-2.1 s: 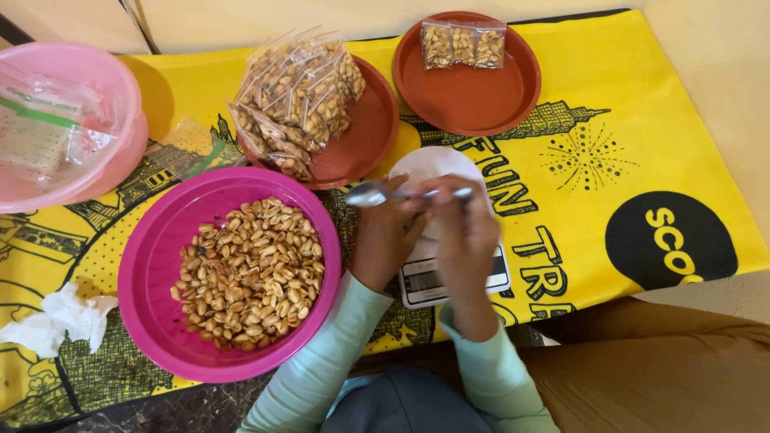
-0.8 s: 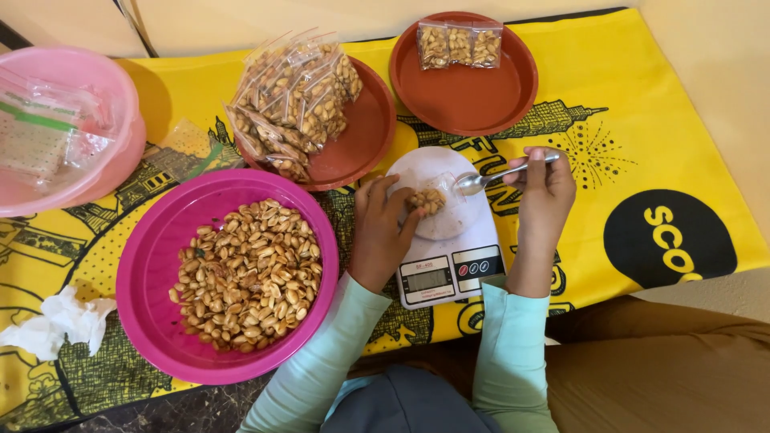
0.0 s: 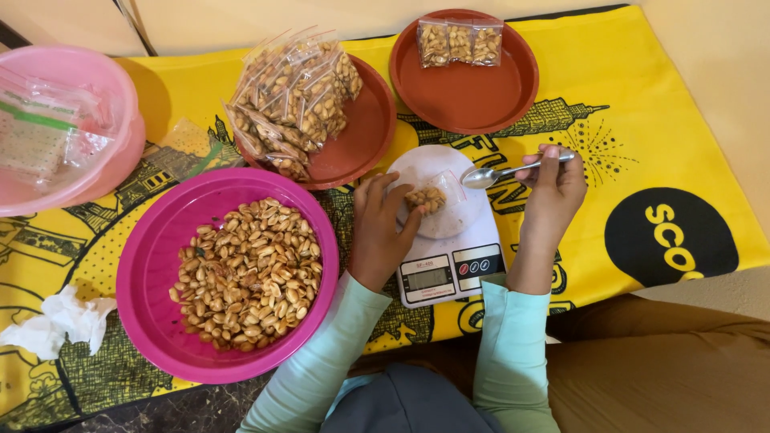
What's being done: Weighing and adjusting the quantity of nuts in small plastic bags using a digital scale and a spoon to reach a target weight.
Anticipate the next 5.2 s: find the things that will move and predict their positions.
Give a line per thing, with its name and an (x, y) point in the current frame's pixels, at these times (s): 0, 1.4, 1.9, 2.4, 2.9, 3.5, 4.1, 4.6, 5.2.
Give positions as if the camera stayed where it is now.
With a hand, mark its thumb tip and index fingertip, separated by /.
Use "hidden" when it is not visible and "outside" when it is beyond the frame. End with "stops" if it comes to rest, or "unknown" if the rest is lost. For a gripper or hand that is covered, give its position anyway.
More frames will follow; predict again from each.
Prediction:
metal spoon: (510, 171) (495, 173) (476, 178) (489, 177) (509, 174) (520, 168) (332, 245) (495, 168) (507, 172)
right hand: (557, 151)/(542, 149) (535, 151)/(518, 151) (509, 153)/(494, 156) (527, 158)/(514, 158) (551, 159)/(541, 156) (567, 152)/(555, 150) (361, 236)/(349, 233) (538, 160)/(519, 161) (551, 150)/(533, 148)

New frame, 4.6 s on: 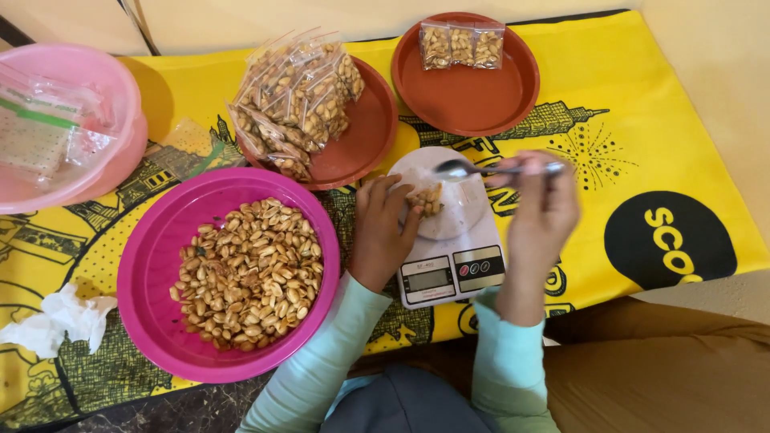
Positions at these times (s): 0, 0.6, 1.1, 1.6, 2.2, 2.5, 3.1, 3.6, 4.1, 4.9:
metal spoon: (493, 170) (505, 175) (480, 178) (477, 176) (492, 174) (497, 174) (499, 175) (515, 173) (511, 171) (320, 256)
left hand: (420, 207)/(414, 187) (421, 208)/(414, 190) (422, 209)/(414, 193) (423, 209)/(416, 194) (422, 210)/(415, 194) (422, 209)/(415, 194) (421, 209)/(415, 194) (421, 204)/(411, 181) (422, 205)/(411, 182) (349, 238)/(371, 185)
right hand: (536, 162)/(517, 163) (548, 152)/(531, 151) (514, 155)/(498, 155) (511, 155)/(495, 156) (527, 155)/(512, 155) (531, 152)/(516, 152) (539, 157)/(524, 156) (558, 157)/(545, 154) (556, 152)/(542, 149) (334, 251)/(323, 244)

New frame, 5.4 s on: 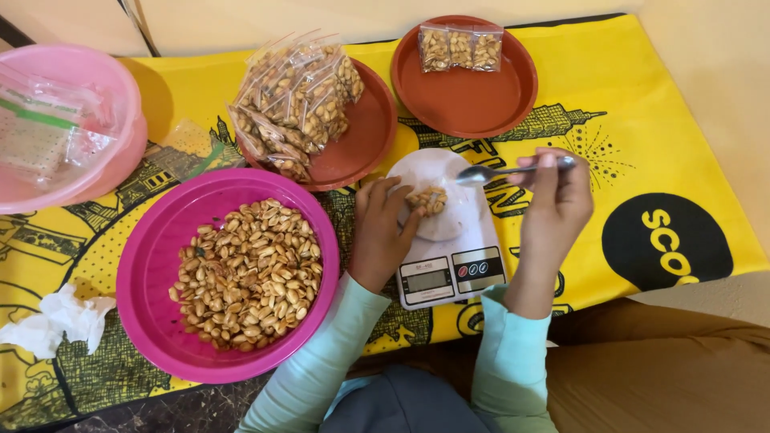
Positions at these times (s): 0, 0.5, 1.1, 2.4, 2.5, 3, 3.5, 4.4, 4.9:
metal spoon: (509, 171) (502, 174) (502, 173) (492, 175) (493, 175) (516, 171) (508, 172) (322, 249) (398, 197)
left hand: (424, 211)/(413, 189) (419, 208)/(414, 190) (419, 208)/(418, 192) (421, 209)/(417, 194) (421, 210)/(417, 194) (420, 206)/(416, 189) (420, 206)/(414, 189) (390, 217)/(392, 179) (416, 213)/(414, 188)
right hand: (550, 157)/(537, 151) (545, 154)/(529, 151) (544, 152)/(529, 150) (530, 161)/(520, 158) (535, 161)/(524, 159) (562, 160)/(554, 155) (556, 157)/(545, 153) (334, 253)/(316, 252) (422, 200)/(402, 194)

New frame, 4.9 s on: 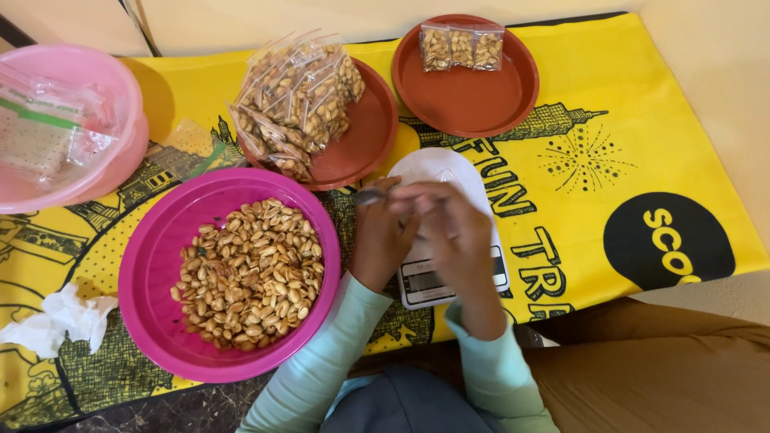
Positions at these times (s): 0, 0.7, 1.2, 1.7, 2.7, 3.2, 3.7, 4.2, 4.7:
metal spoon: (399, 197) (510, 172) (502, 168) (500, 167) (480, 177) (480, 178) (487, 178) (483, 177) (474, 179)
left hand: (417, 214)/(414, 189) (420, 211)/(416, 191) (418, 210)/(422, 199) (423, 214)/(420, 200) (424, 216)/(419, 200) (419, 217)/(412, 180) (418, 207)/(405, 172) (418, 208)/(404, 172) (421, 208)/(413, 184)
right hand: (423, 200)/(403, 194) (559, 157)/(540, 153) (548, 156)/(530, 153) (545, 155)/(527, 152) (516, 156)/(499, 152) (525, 154)/(506, 151) (530, 154)/(512, 150) (521, 155)/(506, 149) (508, 156)/(494, 154)

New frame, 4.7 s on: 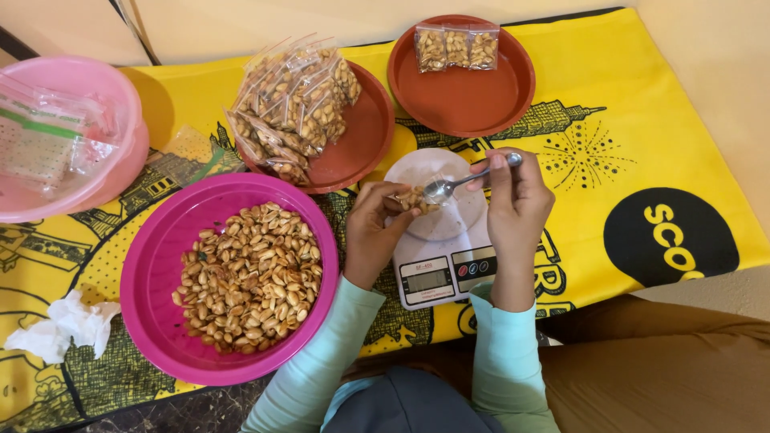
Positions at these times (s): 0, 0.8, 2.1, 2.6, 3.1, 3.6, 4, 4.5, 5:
metal spoon: (469, 179) (467, 176) (469, 178) (490, 171) (493, 174) (521, 174) (540, 174) (482, 180) (283, 288)
small clear zip bag of peanuts: (421, 197) (421, 193) (427, 193) (437, 190) stops
left hand: (419, 209)/(410, 186) (408, 203)/(402, 190) (411, 201)/(407, 195) (415, 211)/(418, 190) (418, 214)/(425, 195) (416, 210)/(419, 191) stops
right hand: (502, 156)/(489, 154) (507, 156)/(491, 157) (508, 158)/(495, 159) (533, 159)/(519, 157) (532, 162)/(519, 160) (568, 163)/(556, 160) (593, 162)/(578, 160) (531, 163)/(517, 162) (308, 309)/(287, 310)

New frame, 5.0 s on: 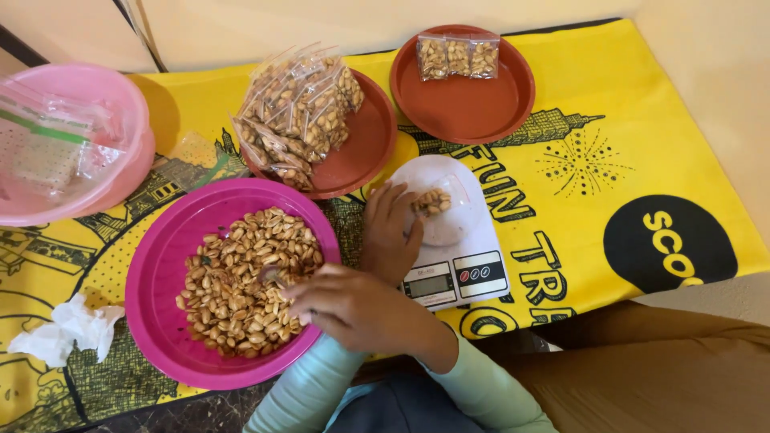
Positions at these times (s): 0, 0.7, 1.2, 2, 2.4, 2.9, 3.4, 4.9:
small clear zip bag of peanuts: (437, 200) (440, 201) (448, 199) (443, 201) (434, 201) (425, 192) (422, 191) (422, 198)
left hand: (418, 221)/(416, 197) (417, 218)/(426, 196) (448, 221)/(438, 184) (438, 207)/(435, 193) (429, 202)/(429, 192) (418, 198)/(417, 189) (410, 194)/(409, 187) (415, 196)/(416, 187)
right hand: (313, 309)/(293, 310) (463, 193)/(466, 181) (457, 182)/(465, 171) (435, 187)/(454, 156) (430, 197)/(448, 162) (418, 204)/(425, 189) (425, 198)/(429, 186) (418, 199)/(421, 192)

